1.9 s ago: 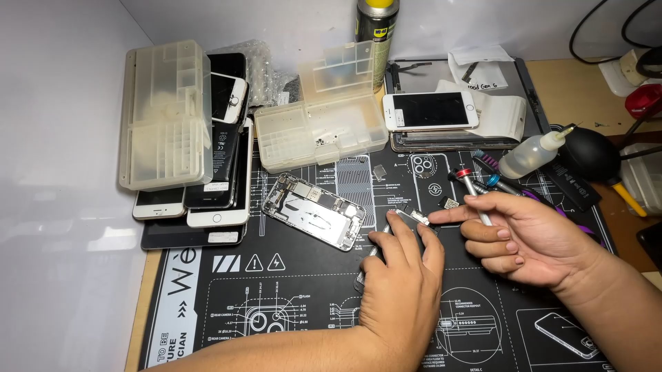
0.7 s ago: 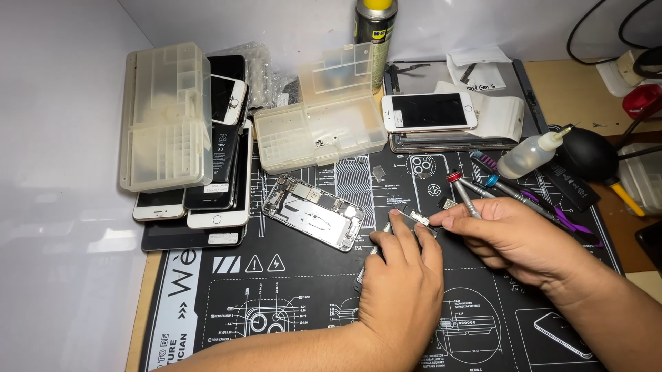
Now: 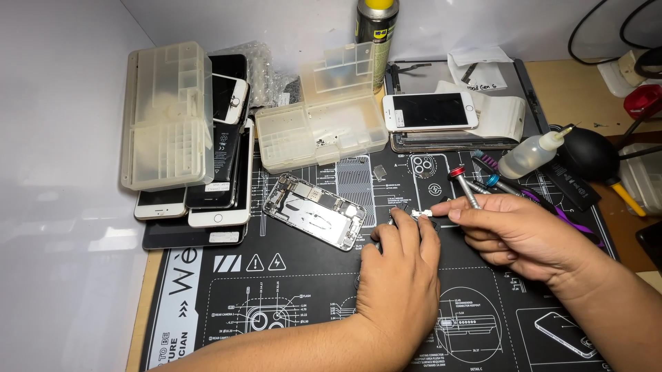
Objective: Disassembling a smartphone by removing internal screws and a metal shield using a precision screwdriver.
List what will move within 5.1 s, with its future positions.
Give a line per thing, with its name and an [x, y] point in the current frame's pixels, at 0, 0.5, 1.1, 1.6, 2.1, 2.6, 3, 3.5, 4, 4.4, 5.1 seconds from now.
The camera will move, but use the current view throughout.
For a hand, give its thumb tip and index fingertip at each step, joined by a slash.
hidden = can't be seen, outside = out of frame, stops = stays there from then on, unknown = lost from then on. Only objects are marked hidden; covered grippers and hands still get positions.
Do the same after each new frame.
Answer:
silver precision screwdriver with red cap: [472, 199] [468, 204] [463, 209] [464, 212] [465, 213] [466, 214] [466, 217] [476, 204] [552, 185] [540, 175] [483, 212]
black phone screen assembly with metal shield: [389, 246] [405, 242] [426, 236] [413, 243] [418, 244] [423, 240] [423, 238] [425, 229] [454, 205] [413, 174] [406, 217]
small silver metal bracket: [421, 214] hidden hidden hidden [368, 192] stops
left hand: [433, 271]/[420, 217] [436, 267]/[422, 206] [435, 263]/[414, 201] [447, 255]/[378, 196] [445, 260]/[387, 196] [431, 259]/[393, 195] [431, 260]/[392, 209] [428, 258]/[411, 202] [434, 193]/[419, 199] [412, 196]/[409, 168] [396, 189]/[444, 201]
right hand: [456, 215]/[433, 213] [447, 217]/[428, 206] [443, 224]/[426, 215] [442, 226]/[425, 219] [443, 226]/[427, 217] [443, 225]/[429, 217] [442, 233]/[429, 219] [454, 214]/[440, 217] [526, 192]/[507, 203] [533, 186]/[536, 171] [479, 215]/[495, 213]

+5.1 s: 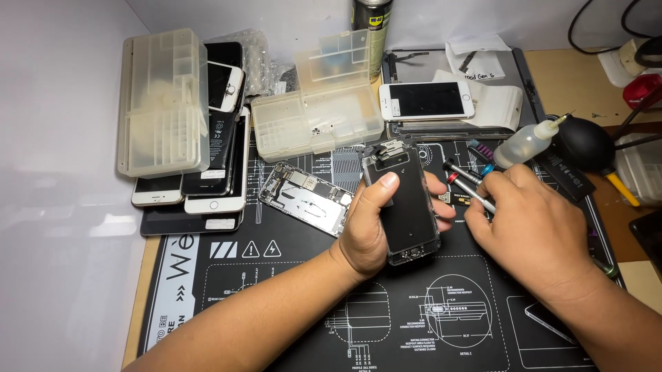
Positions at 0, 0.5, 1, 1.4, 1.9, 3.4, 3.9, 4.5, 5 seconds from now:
silver precision screwdriver with red cap: [482, 200] [459, 174] stops
black phone screen assembly with metal shield: [404, 204] [395, 200] [394, 196] [393, 189] [396, 186] [388, 187] [444, 187] [441, 229] [440, 230]
left hand: [394, 175]/[442, 188] [396, 181]/[386, 144] [405, 184]/[391, 145] [413, 193]/[391, 144] [414, 192]/[397, 147] [429, 200]/[354, 139] [467, 238]/[411, 155] [445, 205]/[452, 178] [446, 206]/[447, 193]
right hand: [478, 204]/[494, 202] [425, 256]/[416, 245] [420, 257]/[411, 252] [418, 254]/[410, 251] [422, 253]/[417, 257] [428, 236]/[410, 243] [483, 182]/[456, 154] [466, 198]/[462, 179] [472, 191]/[463, 181]

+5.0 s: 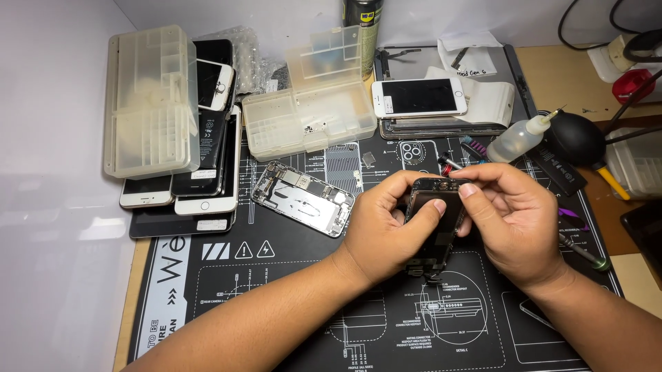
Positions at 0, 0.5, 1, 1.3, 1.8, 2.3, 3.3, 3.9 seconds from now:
left hand: [438, 203]/[439, 190] [430, 190]/[420, 178] [434, 193]/[440, 179] [438, 188]/[437, 180] [437, 189]/[435, 184] [438, 190]/[435, 171] [443, 195]/[438, 187] [443, 188]/[449, 172]
right hand: [464, 188]/[455, 178] [458, 195]/[446, 183] [466, 193]/[436, 191] [474, 188]/[443, 180] [471, 190]/[444, 183] [472, 192]/[443, 185] [473, 199]/[445, 181] [473, 202]/[444, 178]

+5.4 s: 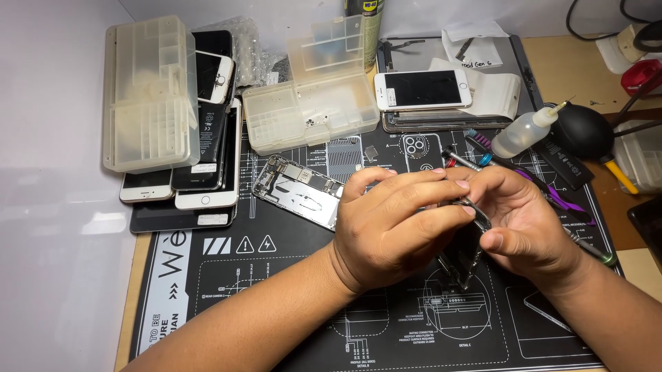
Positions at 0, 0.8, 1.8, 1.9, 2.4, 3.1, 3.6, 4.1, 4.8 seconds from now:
silver precision screwdriver with red cap: [458, 167] [458, 167] [458, 167] [458, 167] [458, 167] [458, 167] [458, 167] [458, 167] [489, 176]
black phone screen assembly with metal shield: [461, 246] [462, 241] [473, 223] [482, 210] [500, 194] [493, 202] [469, 224] [405, 198] [414, 211]
left hand: [447, 217]/[465, 213] [453, 230]/[451, 218] [443, 182]/[431, 173] [428, 170]/[423, 168] [404, 184]/[415, 178] [401, 188]/[421, 168] [464, 219]/[450, 180] [395, 162]/[401, 134] [409, 170]/[415, 142]
right hand: [489, 239]/[474, 203] [481, 255]/[465, 216] [501, 201]/[468, 179] [514, 178]/[487, 159] [543, 150]/[509, 149] [533, 158]/[499, 151] [503, 170]/[479, 178] [481, 186]/[483, 171] [482, 179]/[491, 172]

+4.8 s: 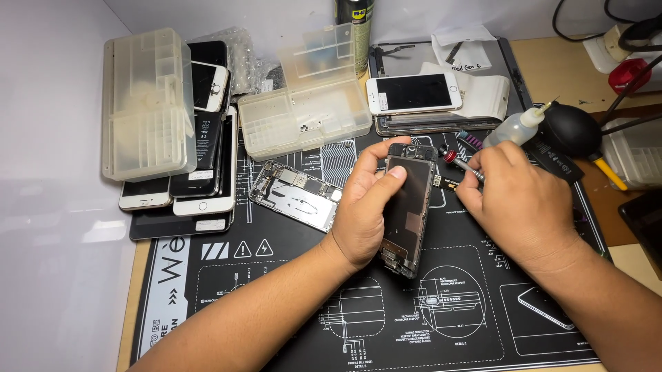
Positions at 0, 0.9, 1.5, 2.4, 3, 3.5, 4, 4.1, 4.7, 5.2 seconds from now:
silver precision screwdriver with red cap: [476, 174] [584, 251] [554, 239] [553, 235] [554, 240] [548, 229] [540, 203] [541, 209] [542, 200] [546, 185]
black phone screen assembly with metal shield: [407, 210] [418, 240] stops
left hand: [400, 170]/[406, 143] [441, 206]/[447, 178] [442, 209]/[451, 183] [442, 210]/[451, 182] [441, 209]/[449, 182] [438, 204]/[443, 179] [436, 198]/[439, 175] stops
right hand: [474, 178]/[483, 170] [563, 246]/outside [531, 242]/[563, 221] [529, 228]/[567, 233] [521, 226]/[518, 225] [495, 222]/[514, 209] [507, 212]/[516, 184] [492, 216]/[484, 194] [508, 207]/[520, 183] [509, 202]/[617, 214]

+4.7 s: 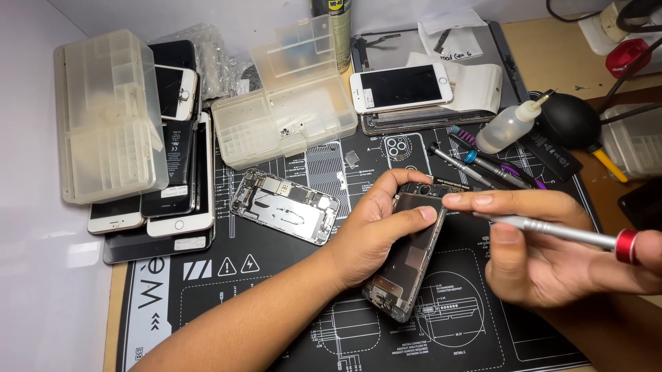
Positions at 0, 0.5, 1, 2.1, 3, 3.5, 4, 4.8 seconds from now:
silver precision screwdriver with red cap: [545, 227] [553, 215] [559, 214] [571, 208] [452, 161] [452, 162] [446, 211] [527, 191]
black phone screen assembly with metal shield: [407, 251] [409, 251] [410, 252] [432, 287] [440, 311] [440, 311] [439, 315] [437, 244]
left hand: [430, 211]/[428, 183] [430, 211]/[429, 182] [431, 214]/[429, 182] [458, 276]/[464, 232] [458, 323]/[480, 283] [458, 324]/[479, 283] [454, 332]/[480, 291] [445, 236]/[450, 189]
right hand: [506, 221]/[519, 196] [506, 213]/[632, 243] [532, 217]/[618, 228] [531, 204]/[526, 186] [444, 167]/[445, 151] [441, 173]/[443, 157] [421, 211]/[408, 208] [481, 166]/[485, 163]

